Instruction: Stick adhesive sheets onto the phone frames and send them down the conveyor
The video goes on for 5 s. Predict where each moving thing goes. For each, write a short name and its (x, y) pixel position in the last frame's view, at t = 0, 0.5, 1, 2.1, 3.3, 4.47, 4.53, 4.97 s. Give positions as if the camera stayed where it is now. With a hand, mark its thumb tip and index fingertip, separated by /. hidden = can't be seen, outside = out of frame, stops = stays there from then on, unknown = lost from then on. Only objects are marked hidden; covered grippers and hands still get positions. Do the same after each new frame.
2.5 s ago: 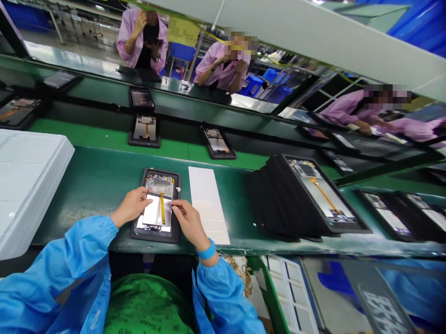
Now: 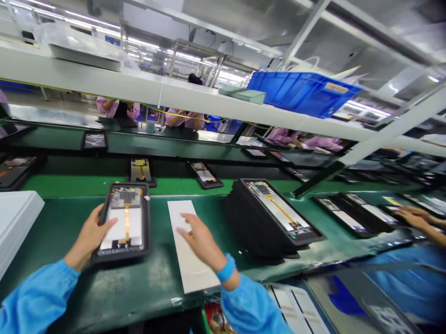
black phone frame with orange cable: (124, 221) (111, 167) (116, 181) stops
black phone frame with orange cable: (141, 172) (141, 172) hidden (133, 263) stops
white square adhesive sheet: (123, 227) (119, 204) (116, 183) stops
left hand: (115, 218)/(105, 205) (120, 167)/(114, 168) unknown
right hand: (178, 230)/(178, 215) (188, 200)/(186, 196) (203, 227)/(200, 223) (191, 241)/(189, 237) (136, 236)/(137, 230) (136, 229)/(137, 226) (135, 230)/(137, 227) (140, 235)/(142, 230)

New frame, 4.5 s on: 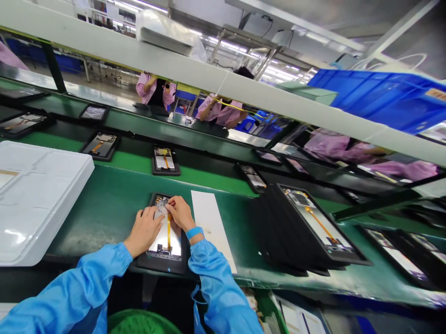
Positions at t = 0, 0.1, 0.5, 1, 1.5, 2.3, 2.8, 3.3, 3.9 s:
white square adhesive sheet: (6, 180) (6, 180) (6, 180) outside (146, 231) (163, 244) (159, 239) (170, 261) (170, 249)
left hand: (160, 222)/(165, 215) (161, 222)/(165, 214) (73, 190)/(72, 187) outside (145, 225)/(144, 222) (179, 253)/(177, 238) (172, 244)/(171, 234) (183, 269)/(185, 259) (176, 240)/(180, 233)
right hand: (167, 206)/(168, 204) (165, 207)/(167, 205) (173, 211)/(173, 208) (169, 230)/(166, 227) (169, 253)/(159, 248) (188, 271)/(186, 275) (187, 272)/(179, 268) (215, 252)/(209, 251) (176, 289)/(167, 287)

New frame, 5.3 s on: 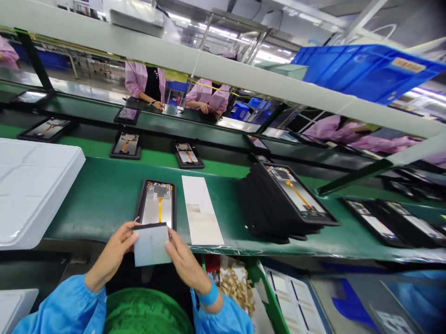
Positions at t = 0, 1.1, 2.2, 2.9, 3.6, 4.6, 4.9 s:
black phone frame with orange cable: (157, 211) (157, 211) (157, 211) (158, 211) (190, 150) (196, 154) (196, 154)
black phone frame with orange cable: (127, 144) (127, 144) (127, 144) (127, 144) (127, 144) (158, 158) (154, 214)
white square adhesive sheet: (152, 245) (159, 207) (159, 210) (159, 212) (195, 150) (197, 155) (197, 155)
left hand: (138, 232)/(139, 225) (153, 203)/(153, 197) (152, 202)/(149, 200) (146, 206)/(141, 195) (180, 146)/(175, 142) (150, 159)/(141, 159) (149, 208)/(140, 199)
right hand: (168, 241)/(164, 225) (176, 194)/(174, 191) (170, 219)/(166, 212) (169, 220)/(172, 207) (228, 210)/(226, 204) (220, 217)/(216, 211) (203, 211)/(200, 206)

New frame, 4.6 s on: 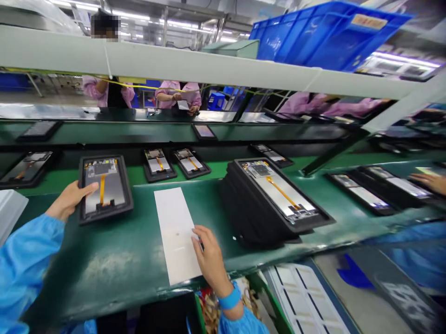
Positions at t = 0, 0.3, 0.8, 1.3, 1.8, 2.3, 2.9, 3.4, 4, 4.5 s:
black phone frame with orange cable: (105, 186) (109, 261) stops
white plastic tray: (8, 206) (8, 206) (8, 206) (8, 206) (8, 206) (8, 206) (8, 206) outside outside hidden
left hand: (102, 185)/(95, 186) (107, 250)/(98, 237) (161, 264)/(167, 244) (158, 271)/(162, 246) (87, 267)/(103, 253) (100, 257)/(111, 243) (106, 255)/(111, 240) outside outside unknown
right hand: (196, 239)/(191, 231) (178, 233)/(175, 226) (177, 232)/(174, 225) (168, 231)/(169, 232) (117, 233)/(116, 236) (116, 232)/(114, 236) (118, 226)/(122, 226) (108, 241)/(114, 235) unknown

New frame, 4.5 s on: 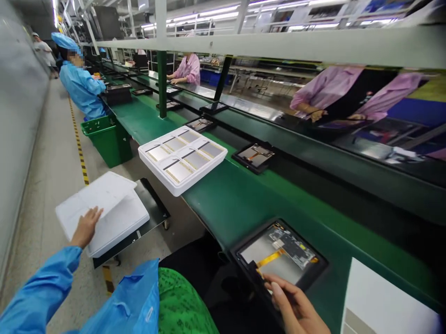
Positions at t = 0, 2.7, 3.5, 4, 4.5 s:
white square adhesive sheet: (196, 161) (268, 275) (313, 325) outside outside
white plastic tray: (99, 204) (156, 209) stops
left hand: (91, 220)/(102, 210) (275, 264)/(268, 256) (316, 306)/(321, 296) (330, 331)/outside outside

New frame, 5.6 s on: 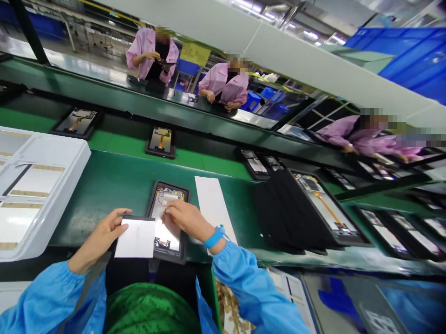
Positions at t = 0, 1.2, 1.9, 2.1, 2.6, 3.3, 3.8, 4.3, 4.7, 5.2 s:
black phone frame with orange cable: (167, 221) (167, 221) (167, 221) (167, 221) (167, 221) (166, 201) (164, 136) (167, 141) stops
black phone frame with orange cable: (161, 140) (161, 140) (161, 140) (161, 140) (161, 140) (161, 140) (161, 140) (209, 150) (173, 210) (170, 211)
white square adhesive sheet: (136, 238) (164, 228) (163, 225) (163, 226) (164, 226) (162, 208) (165, 173) (167, 144) stops
left hand: (131, 225)/(133, 212) (161, 215)/(163, 202) (157, 213)/(159, 204) (158, 213)/(158, 205) (159, 214)/(160, 210) (154, 191)/(147, 179) (173, 138)/(167, 138) (188, 147)/(186, 145) (157, 206)/(153, 195) (201, 229)/(209, 220)
right hand: (170, 213)/(168, 215) (181, 228)/(176, 224) (175, 233)/(171, 227) (175, 233)/(172, 228) (176, 233)/(173, 228) (189, 222)/(192, 208) unknown

